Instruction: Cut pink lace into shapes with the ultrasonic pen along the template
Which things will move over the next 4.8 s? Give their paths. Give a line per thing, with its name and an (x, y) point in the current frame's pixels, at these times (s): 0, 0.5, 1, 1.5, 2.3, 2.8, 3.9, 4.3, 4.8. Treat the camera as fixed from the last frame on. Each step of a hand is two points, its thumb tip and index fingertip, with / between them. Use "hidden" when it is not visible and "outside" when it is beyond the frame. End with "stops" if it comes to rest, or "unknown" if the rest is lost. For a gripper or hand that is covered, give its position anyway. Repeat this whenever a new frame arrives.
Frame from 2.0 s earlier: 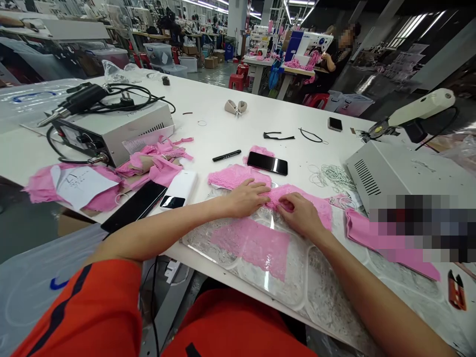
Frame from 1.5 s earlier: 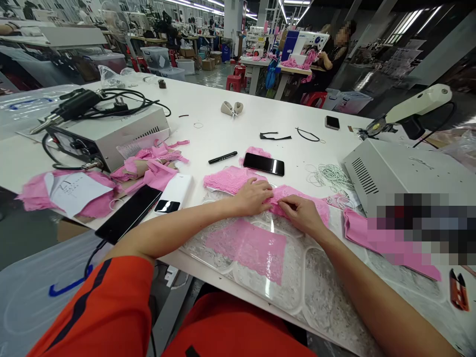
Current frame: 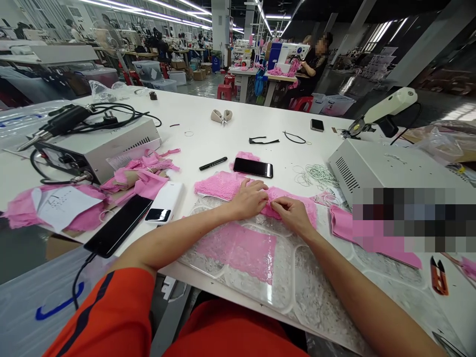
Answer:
pink lace piece: (291, 202) (291, 203) (290, 203) (286, 209) (329, 265) (326, 277) (326, 277) (326, 277) hidden
plain pink mesh piece: hidden hidden hidden hidden hidden hidden (373, 231) (372, 227) (342, 280)
plain pink mesh piece: (373, 237) (373, 237) (373, 237) (373, 237) (373, 237) (373, 237) (375, 228) (374, 225) (345, 278)
left hand: (265, 200)/(266, 204) (263, 197)/(264, 202) (260, 198)/(261, 203) (271, 204)/(267, 201) (298, 260)/(297, 262) (312, 240)/(314, 245) (347, 222)/(338, 219) (335, 222)/(331, 227) (307, 271)/(300, 280)
right hand: (272, 203)/(270, 209) (271, 204)/(270, 209) (268, 203)/(270, 208) (276, 195)/(277, 199) (382, 294)/(383, 304) (387, 265)/(381, 265) (359, 231)/(356, 227) (387, 251)/(379, 250) (399, 321)/(391, 314)

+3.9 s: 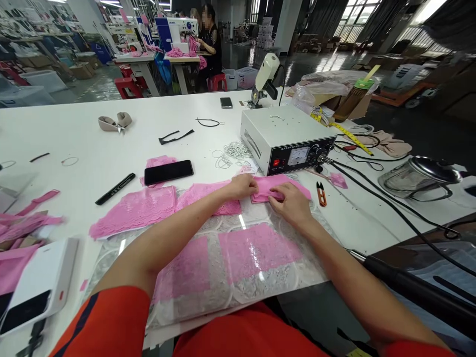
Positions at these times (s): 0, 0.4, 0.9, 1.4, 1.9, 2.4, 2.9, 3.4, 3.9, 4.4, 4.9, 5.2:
plain pink mesh piece: (278, 189) (273, 190) (265, 249) (264, 254) (265, 254) (265, 255) (260, 247) (260, 247) (261, 248) (260, 248) (269, 257) (269, 257)
plain pink mesh piece: (278, 187) (273, 188) (264, 247) (261, 252) (262, 252) (262, 253) (257, 243) (257, 242) (257, 243) (257, 243) (264, 252) (248, 250)
left hand: (262, 191)/(257, 191) (247, 200)/(246, 206) (238, 259)/(232, 273) (288, 239)/(289, 240) (288, 235)/(286, 241) (290, 237)/(288, 240) (304, 259)/(295, 252) (300, 248)/(295, 258) (295, 248)/(295, 259) (295, 249)/(296, 259) (288, 239)/(280, 254) (247, 217)/(251, 230)
right hand: (270, 195)/(269, 192) (289, 202)/(285, 203) (303, 255)/(297, 254) (307, 247)/(306, 251) (310, 247)/(309, 252) (309, 245)/(309, 252) (305, 243)/(303, 238) (305, 245)/(303, 244) (305, 247)/(300, 240) (303, 247)/(301, 239) (314, 251)/(306, 244) (315, 258)/(310, 248)

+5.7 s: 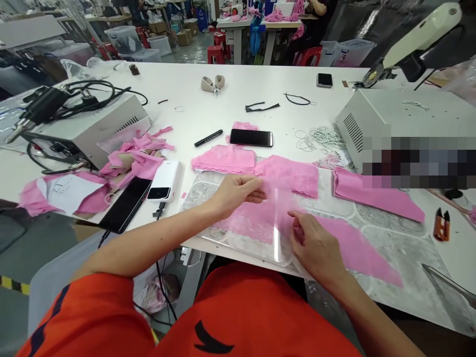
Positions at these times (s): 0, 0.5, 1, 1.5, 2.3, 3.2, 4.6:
plain pink mesh piece: (353, 248) (353, 248) (353, 248) (353, 248) (327, 235) (334, 237) (331, 237)
plain pink mesh piece: (274, 203) (251, 212) (243, 217) (244, 216) (241, 203) stops
left hand: (267, 181)/(267, 191) (221, 204)/(222, 213) (207, 214)/(209, 218) (211, 220)/(219, 210) (265, 243)/(279, 226) (296, 249)/(310, 236) (297, 243)/(307, 231)
right hand: (294, 225)/(288, 215) (284, 231)/(282, 232) (274, 237)/(271, 240) (276, 228)/(269, 225) (357, 254)/(347, 243) (382, 261)/(371, 246) (389, 269)/(382, 255)

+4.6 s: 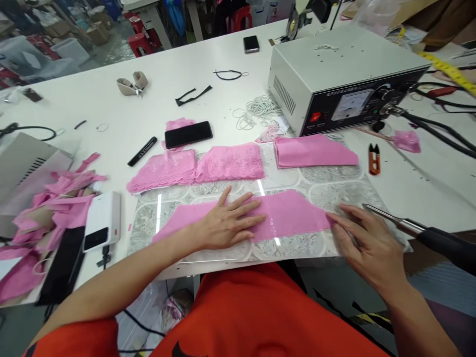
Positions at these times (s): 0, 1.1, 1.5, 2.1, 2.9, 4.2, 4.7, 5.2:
black ultrasonic cutting pen: (449, 246) (449, 246) (449, 246) outside outside outside (415, 268) (318, 274)
left hand: (252, 236)/(262, 217) (250, 227)/(259, 214) (255, 221)/(271, 214) (270, 226)/(285, 214) (270, 226)/(285, 215) (271, 229)/(283, 215) (259, 227)/(269, 212) (259, 226)/(269, 212)
right hand: (335, 225)/(326, 215) (337, 227)/(330, 219) (363, 234)/(352, 226) (407, 244)/(445, 234) outside outside unknown

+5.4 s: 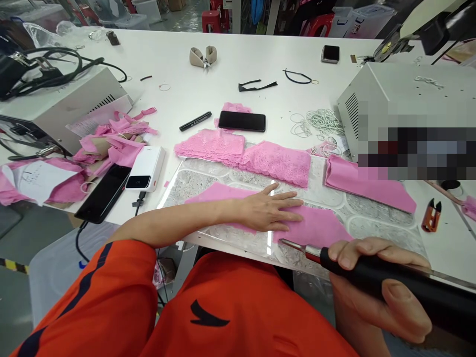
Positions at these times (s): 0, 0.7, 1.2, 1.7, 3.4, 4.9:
black ultrasonic cutting pen: (403, 287) (394, 286) (382, 286) (345, 263) (237, 235) (100, 225)
left hand: (287, 229)/(300, 221) (286, 228)/(300, 222) (270, 215)/(278, 213) (238, 233)/(253, 219) (194, 205)/(203, 200) (200, 206)/(207, 200)
right hand: (384, 282)/(383, 257) (369, 275)/(369, 258) (375, 278)/(374, 258) (342, 263)/(341, 242) (272, 226)/(280, 211) (181, 208)/(187, 199)

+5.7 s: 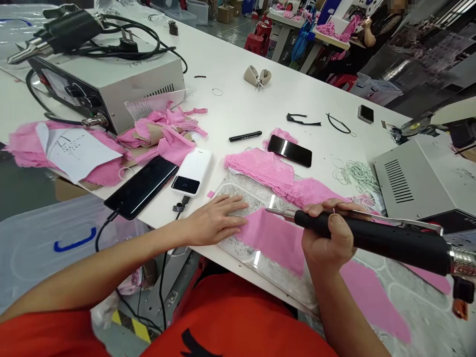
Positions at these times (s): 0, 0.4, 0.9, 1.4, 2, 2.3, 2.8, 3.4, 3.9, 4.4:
black ultrasonic cutting pen: (376, 238) (365, 233) (434, 248) outside outside outside outside outside outside outside
left hand: (239, 231)/(246, 224) (241, 233)/(247, 223) (236, 229)/(248, 221) (245, 227)/(257, 223) (290, 250)/(299, 242) (291, 251)/(302, 243) (292, 251)/(303, 242) (291, 253)/(303, 246) (291, 260)/(298, 245) (291, 260)/(299, 245)
right hand: (329, 215)/(341, 210) (323, 212)/(335, 208) (370, 224)/(383, 218) (409, 253)/(419, 246) (413, 256)/(425, 249) (413, 255)/(425, 248) (409, 251)/(417, 245) (414, 255)/(421, 251) (418, 269)/(422, 261) (408, 263)/(420, 259)

